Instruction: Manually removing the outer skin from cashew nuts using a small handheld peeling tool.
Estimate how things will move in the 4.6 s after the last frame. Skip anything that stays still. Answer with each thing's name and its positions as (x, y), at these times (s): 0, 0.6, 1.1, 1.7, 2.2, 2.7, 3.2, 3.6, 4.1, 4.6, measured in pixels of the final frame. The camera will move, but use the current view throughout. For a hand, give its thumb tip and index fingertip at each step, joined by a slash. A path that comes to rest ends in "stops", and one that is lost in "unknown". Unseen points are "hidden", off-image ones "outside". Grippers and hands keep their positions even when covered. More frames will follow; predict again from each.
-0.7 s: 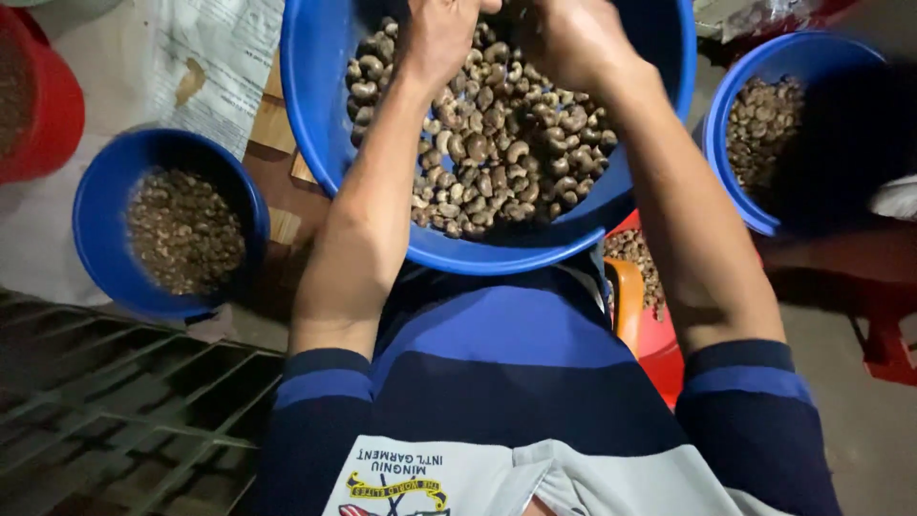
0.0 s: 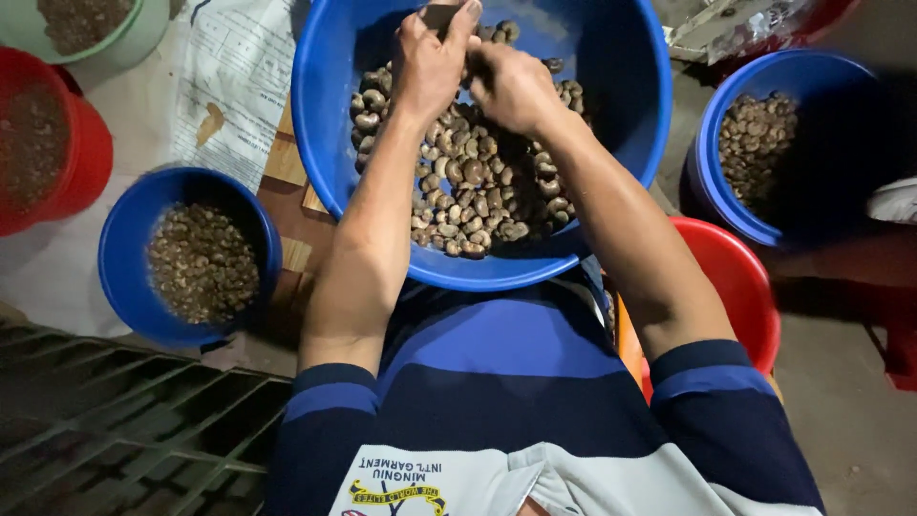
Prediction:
left hand: (474, 11)/outside (478, 9)/outside (472, 5)/outside (488, 16)/(494, 2) (485, 22)/(493, 12) (485, 19)/(490, 4) (486, 20)/(490, 4) (486, 15)/outside (485, 13)/outside (470, 26)/(474, 21)
right hand: (488, 84)/(477, 61) (495, 33)/(495, 11) (510, 17)/(496, 2) (501, 28)/outside (496, 35)/outside (498, 36)/(495, 2) (493, 38)/(498, 14) (502, 24)/(492, 11) (510, 16)/(498, 15) (724, 139)/(730, 133)

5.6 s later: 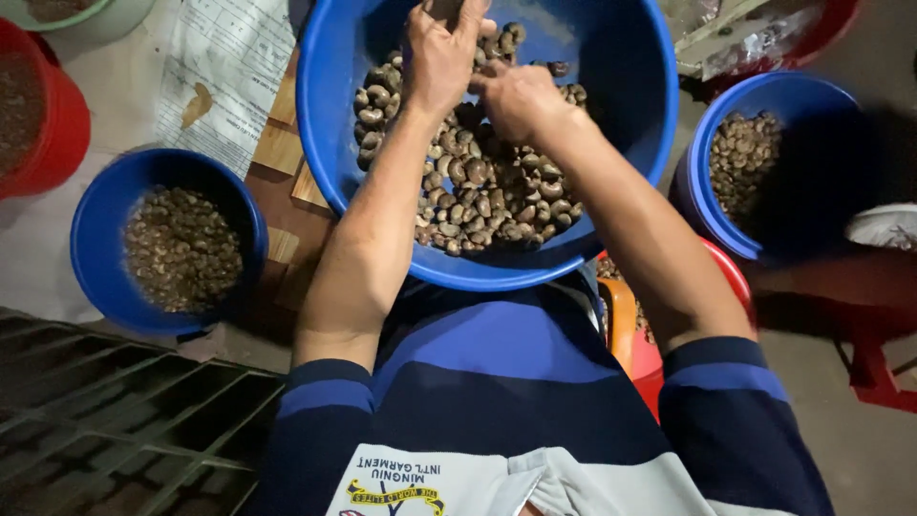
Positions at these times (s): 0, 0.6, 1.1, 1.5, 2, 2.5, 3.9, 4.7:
small flat metal peeling knife: (446, 9) outside (452, 2) (451, 3) (461, 10) (462, 9) (456, 4) hidden
brown cashew nut: hidden (510, 11) outside (513, 1) (518, 1) (526, 6) outside hidden
left hand: outside outside outside outside (508, 11)/outside (507, 8)/outside outside (514, 93)/(508, 88)
right hand: (497, 103)/(473, 75) (528, 6)/(520, 7) (515, 8)/outside (509, 21)/outside (505, 18)/outside (506, 29)/outside (530, 4)/outside (674, 250)/(688, 239)

